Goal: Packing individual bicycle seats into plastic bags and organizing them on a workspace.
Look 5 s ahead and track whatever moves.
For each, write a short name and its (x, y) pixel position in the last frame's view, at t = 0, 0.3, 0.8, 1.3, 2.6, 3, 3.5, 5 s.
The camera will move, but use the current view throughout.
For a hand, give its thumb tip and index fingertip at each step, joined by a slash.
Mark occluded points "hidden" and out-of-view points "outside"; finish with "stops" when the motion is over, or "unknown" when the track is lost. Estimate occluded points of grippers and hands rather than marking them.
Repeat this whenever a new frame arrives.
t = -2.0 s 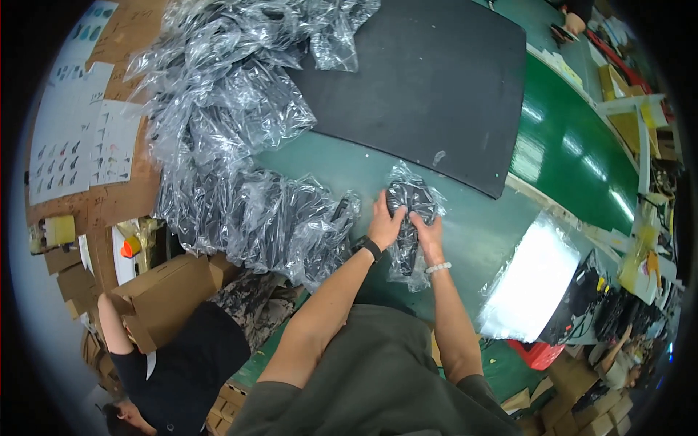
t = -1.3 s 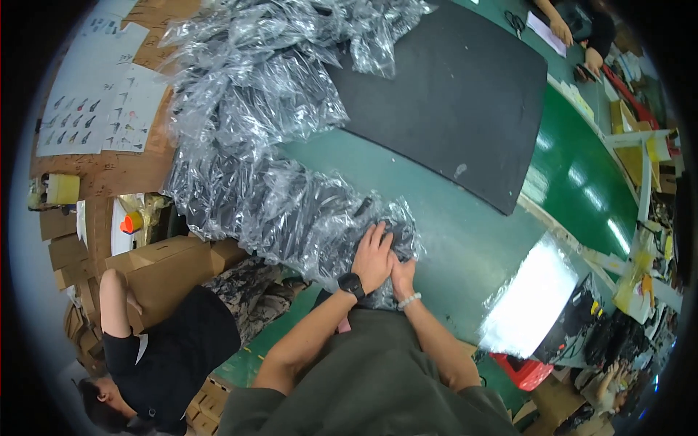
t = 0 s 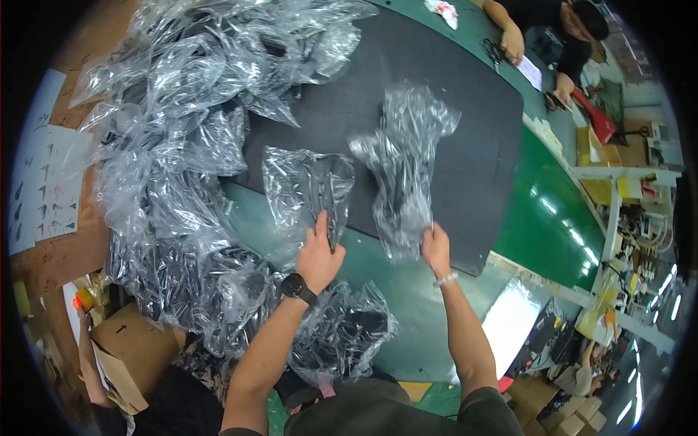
bagged black bicycle seat: (313, 193) (325, 207) (326, 209) (322, 198) (352, 336) (289, 200) (285, 179) (297, 197)
bagged black bicycle seat: (401, 180) (417, 229) (384, 239) (352, 194) (367, 325) (304, 179) (300, 173) (309, 190)
bagged black bicycle seat: (412, 147) (422, 199) (422, 199) (422, 199) (422, 199) (422, 199) (422, 199) (410, 225)
left hand: (338, 246)/(322, 212) (348, 258)/(334, 224) (362, 243)/(339, 228) (332, 209)/(294, 199) (323, 303)/(316, 294) (296, 179)/(263, 161) (272, 186)/(251, 171) (185, 179)/(196, 185)
right hand: (427, 227)/(424, 229) (415, 277)/(438, 259) (398, 259)/(398, 231) (343, 210)/(367, 197) (359, 345)/(361, 319) (300, 189)/(296, 188) (408, 196)/(440, 187) (403, 243)/(428, 229)

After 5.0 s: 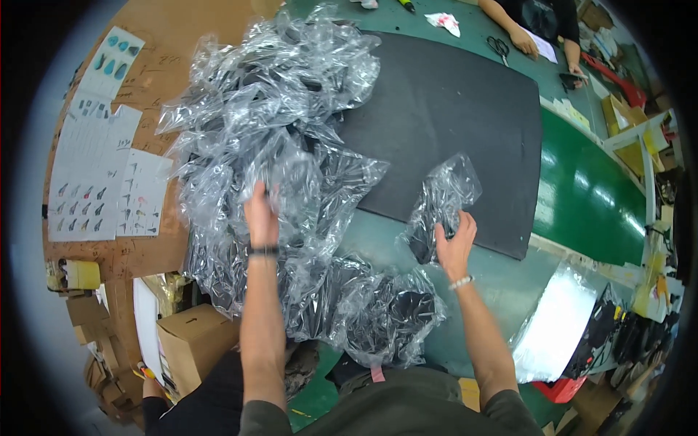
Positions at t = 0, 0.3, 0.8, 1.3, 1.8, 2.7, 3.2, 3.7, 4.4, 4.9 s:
bagged black bicycle seat: (441, 207) (451, 200) (451, 200) (449, 197) (482, 293) (439, 322) stops
bagged black bicycle seat: (286, 180) (400, 240) (437, 245) (431, 208) (474, 301) (433, 328) stops
bagged black bicycle seat: hidden hidden hidden hidden hidden (270, 181) (261, 184) (401, 204) (438, 253) (405, 322)
bagged black bicycle seat: hidden hidden hidden hidden hidden hidden hidden hidden (272, 189) (397, 324)
left hand: (257, 183)/(266, 188) (396, 310)/(397, 307) (420, 215)/(421, 209) (414, 226)/(406, 221) (459, 322)/(451, 304) (340, 175)/(311, 171) (277, 197)/(253, 183) (374, 238)/(370, 223) (263, 205)/(260, 200) (383, 312)/(390, 310)
right hand: (440, 226)/(461, 211) (414, 245)/(409, 236) (435, 273)/(438, 258) (427, 238)/(452, 229) (460, 329)/(475, 314) (475, 282)/(485, 269) (384, 231)/(388, 220) (405, 209)/(393, 208) (439, 262)/(439, 246) (417, 352)/(418, 301)

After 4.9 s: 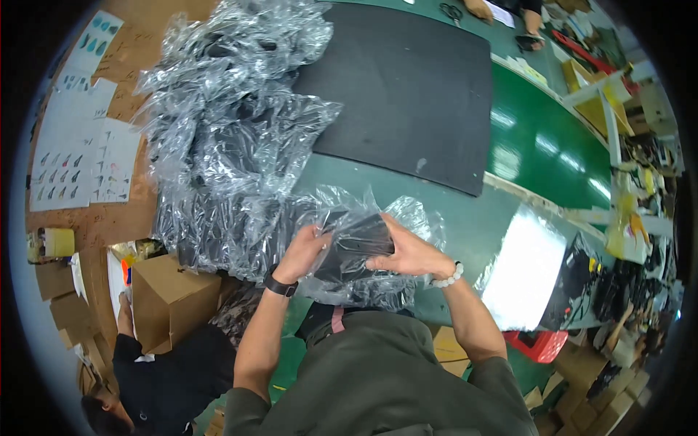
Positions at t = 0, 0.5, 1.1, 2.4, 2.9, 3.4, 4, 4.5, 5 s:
bagged black bicycle seat: (297, 133) (297, 133) (297, 133) (309, 125) (311, 127) (316, 121) (362, 118) (362, 122) (361, 124)
bagged black bicycle seat: (305, 126) (305, 126) (305, 126) (317, 119) (319, 121) (325, 115) (371, 113) stops
bagged black bicycle seat: (417, 223) (417, 223) (402, 260) hidden hidden hidden hidden hidden hidden
bagged black bicycle seat: (408, 223) (408, 223) (397, 264) hidden hidden hidden hidden hidden hidden
bagged black bicycle seat: (358, 249) (461, 285) (437, 266) hidden hidden hidden hidden hidden hidden
bagged black bicycle seat: (347, 244) (453, 282) (428, 263) hidden hidden hidden hidden hidden hidden
bagged black bicycle seat: hidden hidden hidden (243, 148) (267, 143) (273, 133) (324, 130) (302, 146) (250, 143)
left hand: (333, 234)/(340, 234) (394, 266)/(386, 256) (397, 302)/(405, 274) (251, 141)/(229, 149) (268, 140)/(245, 149) (283, 139)/(271, 147) (329, 146)/(305, 118) (271, 153)/(280, 130) (244, 130)/(250, 112)
right hand: (368, 269)/(365, 220) (459, 287)/(461, 273) (437, 270)/(454, 266) (317, 137)/(327, 132) (311, 139)/(328, 132) (316, 136)/(329, 126) (370, 133)/(374, 130) stops

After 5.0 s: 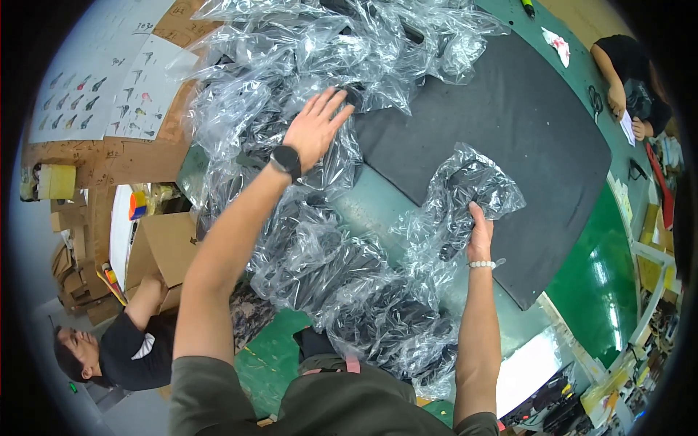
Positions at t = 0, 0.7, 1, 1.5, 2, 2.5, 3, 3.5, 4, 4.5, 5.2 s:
bagged black bicycle seat bundle: (401, 312) (401, 312) (401, 312) (401, 312) (401, 312) (401, 312) (401, 312) (401, 312) (401, 312) (401, 312) (376, 291)
bagged black bicycle seat: (471, 194) (456, 177) (448, 179) (467, 199) (274, 236) (226, 187) (208, 200) (208, 200) (208, 200) hidden hidden
bagged black bicycle seat: (482, 190) (467, 173) (461, 173) (479, 186) (290, 217) (234, 182) (219, 191) hidden hidden hidden hidden
bagged black bicycle seat: hidden hidden hidden hidden hidden hidden hidden (447, 347) (455, 340) (449, 336) (430, 317)
bagged black bicycle seat: hidden hidden hidden hidden hidden hidden hidden (443, 341) (448, 336) (442, 332) (423, 309)
bagged black bicycle seat: (333, 147) (388, 174) (403, 184) (394, 209) (207, 227) (200, 200) (190, 193) (190, 193) (190, 193) hidden hidden
row of bagged bicycle seats: (333, 272) (333, 272) (333, 272) (333, 272) (333, 272) (333, 272) (333, 272) (333, 272) (350, 291) (344, 290) (319, 274)
left hand: (331, 125)/(349, 106) (405, 187)/(376, 156) (418, 194)/(401, 164) (413, 223)/(412, 193) (214, 205)/(220, 184) (207, 189)/(213, 179) (212, 174)/(199, 160) (388, 350)/(385, 321) (363, 303)/(335, 274) (363, 303)/(337, 273) (344, 293)/(319, 262)
right hand: (472, 204)/(477, 195) (447, 189)/(452, 180) (449, 185)/(452, 175) (473, 205)/(464, 198) (290, 222)/(297, 213) (228, 196)/(238, 191) (238, 265)/(248, 254) (463, 367)/(481, 367) (446, 341)/(461, 334) (437, 338)/(451, 331) (412, 319)/(436, 312)

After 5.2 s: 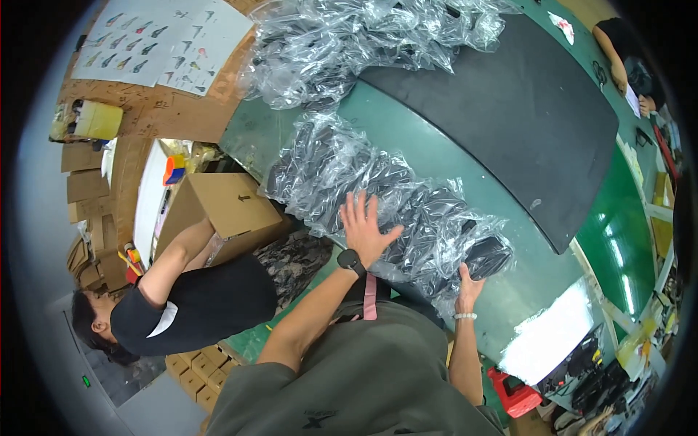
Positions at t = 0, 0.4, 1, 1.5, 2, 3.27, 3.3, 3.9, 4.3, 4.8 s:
bagged black bicycle seat bundle: (436, 223) (415, 211) (384, 193) (367, 177) (368, 171) hidden hidden hidden hidden hidden
bagged black bicycle seat: (480, 259) (480, 260) (432, 237) (411, 229) stops
bagged black bicycle seat: (473, 252) (473, 252) (425, 231) (406, 221) stops
row of bagged bicycle seats: (382, 207) (379, 204) (340, 187) (328, 181) stops
bagged black bicycle seat: hidden hidden hidden hidden (320, 75) (381, 133) (387, 134) (434, 148) (475, 254) (500, 274)
right hand: (462, 265)/(482, 260) (459, 266)/(476, 261) (411, 243)/(428, 238) (387, 248)/(406, 246) (444, 97)/(460, 82) (487, 165)/(487, 156) (494, 160)/(494, 150) (462, 150)/(474, 131) (489, 261)/(491, 237) (500, 308)/(505, 310)

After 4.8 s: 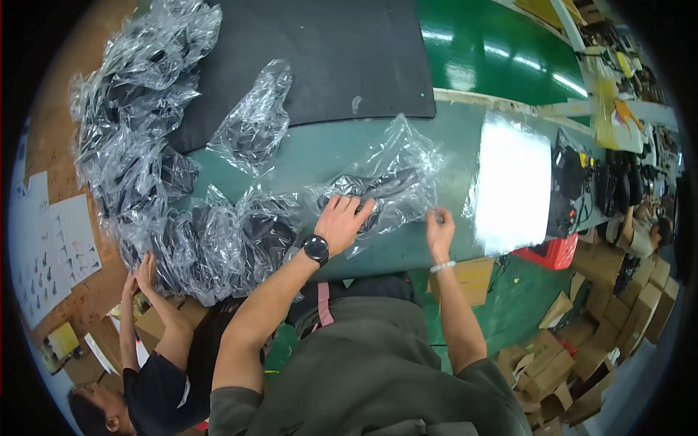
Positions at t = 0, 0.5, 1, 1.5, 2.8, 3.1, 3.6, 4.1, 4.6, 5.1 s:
row of bagged bicycle seats: (213, 242) (213, 242) (213, 242) (213, 242) (213, 242) (213, 242) (213, 242) (259, 245) (247, 248) (235, 247)
bagged black bicycle seat: (376, 194) (374, 191) (315, 223) (329, 228) stops
bagged black bicycle seat: (255, 120) (255, 120) (255, 120) (257, 126) (311, 130) (381, 191) (355, 221) (353, 225) (351, 238) (351, 238)
left hand: (354, 222)/(371, 200) (363, 203)/(334, 183) (319, 270)/(291, 254) (183, 172)/(173, 186) (283, 144)/(295, 149) (375, 179)/(346, 168) (303, 253)/(270, 241) (245, 243)/(217, 243) (202, 289)/(199, 302) (206, 283)/(219, 280)
right hand: (428, 213)/(437, 209) (372, 195)/(392, 191) (315, 239)/(332, 221) (277, 134)/(249, 116) (298, 142)/(305, 117) (379, 197)/(382, 186) (353, 240)/(360, 229) (344, 246)/(349, 242) (345, 213)/(362, 201) (206, 225)/(217, 205)

